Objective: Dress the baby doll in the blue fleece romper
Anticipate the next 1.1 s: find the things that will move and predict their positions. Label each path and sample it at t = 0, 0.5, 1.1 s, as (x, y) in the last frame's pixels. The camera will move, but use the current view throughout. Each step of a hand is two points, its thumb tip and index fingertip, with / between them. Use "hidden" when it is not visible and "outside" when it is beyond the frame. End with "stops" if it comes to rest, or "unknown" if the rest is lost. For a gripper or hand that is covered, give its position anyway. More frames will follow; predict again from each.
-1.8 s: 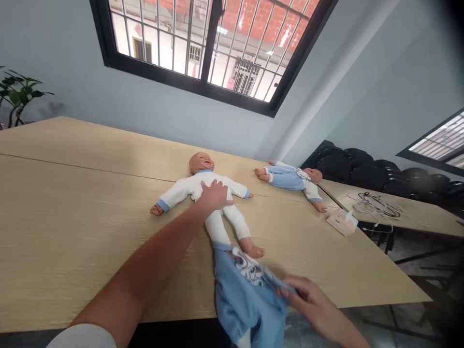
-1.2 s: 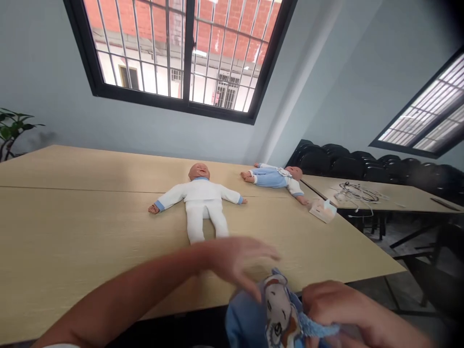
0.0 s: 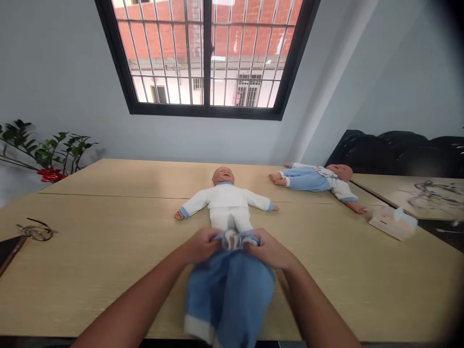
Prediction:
blue fleece romper: (231, 285) (232, 271) (248, 274)
left hand: (228, 242)/(222, 245) (225, 224)/(229, 229) unknown
right hand: (240, 242)/(239, 245) (241, 267)/(228, 230) (250, 253)/(231, 234)

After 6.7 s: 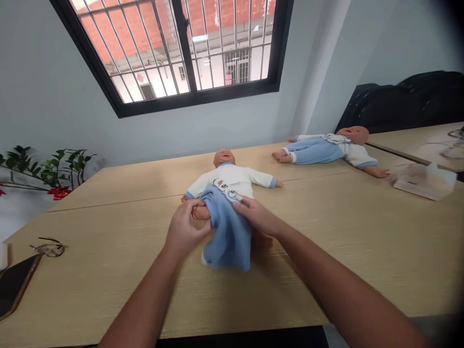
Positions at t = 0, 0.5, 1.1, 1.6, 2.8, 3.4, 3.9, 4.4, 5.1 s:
blue fleece romper: (226, 227) (245, 209) (254, 210) (254, 211) (243, 219) (249, 229) (243, 227) (245, 226) (245, 219)
baby doll in white outfit: (228, 187) (235, 189) (235, 192) (236, 191) (238, 193) stops
left hand: (207, 218)/(203, 206) (218, 252)/(221, 243) (212, 244)/(203, 236) (219, 254)/(212, 242) (230, 281)/(232, 276) (239, 210)/(237, 184) (242, 197)/(236, 192) (241, 202)/(239, 198) (236, 188)/(240, 186)

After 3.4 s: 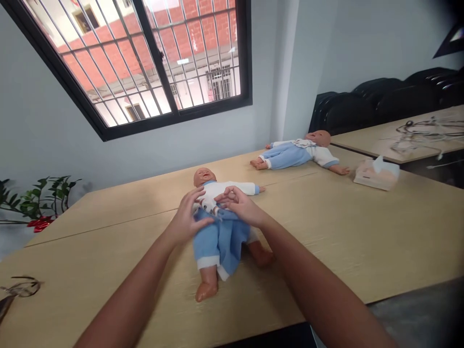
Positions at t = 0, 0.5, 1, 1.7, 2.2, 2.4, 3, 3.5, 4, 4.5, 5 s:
blue fleece romper: (220, 237) (215, 235) (217, 235) (218, 228) (216, 231) (215, 225) (216, 225) (216, 227) (214, 227) (215, 229) (220, 229)
left hand: (211, 220)/(208, 195) (212, 207)/(209, 202) (213, 212)/(213, 208) (208, 199)/(214, 197) (219, 215)/(225, 202) (208, 200)/(215, 194) (208, 196)/(213, 193) (214, 218)/(219, 203) (206, 198)/(217, 199) (206, 200)/(218, 202) (225, 227)/(230, 217)
right hand: (222, 201)/(226, 196) (218, 207)/(214, 208) (220, 198)/(215, 195) (221, 201)/(226, 208) (223, 195)/(219, 199) (219, 208)/(213, 204) (221, 204)/(215, 202) (222, 209)/(217, 206) (219, 213)/(216, 209) (219, 213)/(223, 214) (227, 197)/(220, 207)

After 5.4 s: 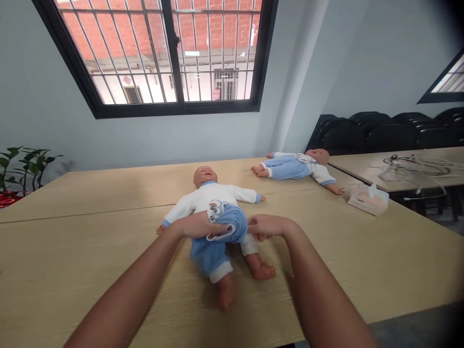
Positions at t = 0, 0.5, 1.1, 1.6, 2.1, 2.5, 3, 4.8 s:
blue fleece romper: (220, 235) (233, 251) (230, 238) (230, 233) (230, 231) (229, 224) hidden (221, 224)
left hand: (229, 228)/(234, 220) (230, 259)/(225, 253) (234, 242)/(229, 224) (234, 230)/(233, 231) (226, 231)/(231, 219) (222, 221)/(223, 209) (239, 240)/(240, 229) unknown
right hand: (241, 230)/(250, 235) (249, 215)/(239, 212) (222, 215)/(225, 190) (231, 200)/(227, 194) (227, 201)/(217, 204) (244, 197)/(238, 197) unknown

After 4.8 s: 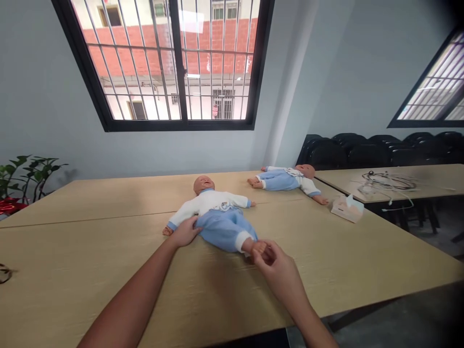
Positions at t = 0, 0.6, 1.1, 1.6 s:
blue fleece romper: (223, 226) (227, 238) (217, 238) (198, 238)
baby doll in white outfit: (214, 210) (219, 217) (216, 217) (206, 220)
right hand: (256, 252)/(255, 245) (223, 313)/(230, 307) (216, 298)/(214, 298) (218, 248)/(220, 241)

